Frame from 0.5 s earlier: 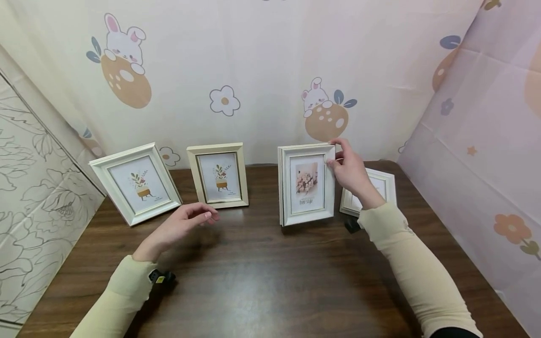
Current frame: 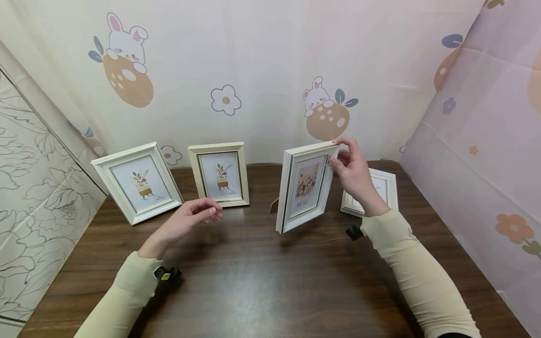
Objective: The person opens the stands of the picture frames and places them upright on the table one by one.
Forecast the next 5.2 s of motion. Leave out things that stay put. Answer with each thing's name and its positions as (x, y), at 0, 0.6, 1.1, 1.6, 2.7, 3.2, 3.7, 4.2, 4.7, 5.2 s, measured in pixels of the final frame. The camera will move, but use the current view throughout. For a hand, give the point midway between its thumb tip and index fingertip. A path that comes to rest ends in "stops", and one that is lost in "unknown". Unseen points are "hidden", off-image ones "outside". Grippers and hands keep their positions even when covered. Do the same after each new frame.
white picture frame with pink flower photo: (305, 186) (315, 203) (322, 213) (322, 218) (326, 219) (329, 222) (325, 221) (327, 213) (329, 206) (316, 190)
left hand: (225, 211) (243, 227) (265, 228) (296, 249) (293, 248) (285, 233) (285, 237) (272, 232) (240, 210) (238, 230)
right hand: (342, 149) (338, 155) (331, 159) (330, 160) (328, 162) (328, 165) (328, 163) (336, 158) (352, 157) (355, 152)

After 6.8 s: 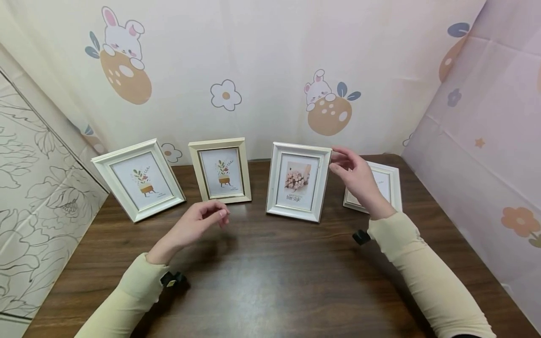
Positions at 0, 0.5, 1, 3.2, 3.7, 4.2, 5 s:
white picture frame with potted plant print: (373, 189) (373, 189) (373, 189) hidden (379, 184) (382, 182) (387, 178)
left hand: (235, 216) (242, 213) (256, 235) (253, 236) (240, 213) (236, 209) (242, 214)
right hand: (341, 156) (381, 155) (411, 155) unknown

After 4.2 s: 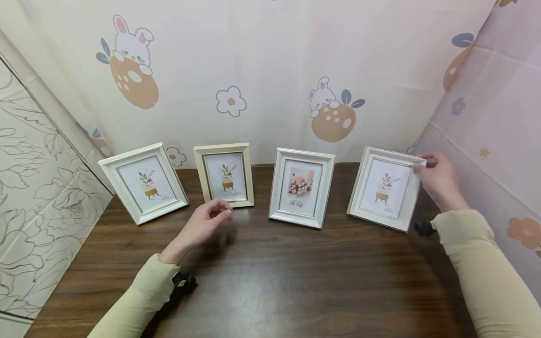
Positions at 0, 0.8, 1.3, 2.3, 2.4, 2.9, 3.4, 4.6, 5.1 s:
white picture frame with potted plant print: (385, 188) (391, 184) (379, 191) (358, 231) (355, 229) (342, 226) (342, 226) (356, 224) (358, 225)
left hand: (239, 213) (245, 218) (251, 225) (304, 251) (314, 257) (329, 259) (323, 256) (301, 249) (273, 238)
right hand: (426, 160) (439, 150) (425, 152) (367, 166) (361, 164) (355, 164) (352, 161) (366, 160) (381, 171)

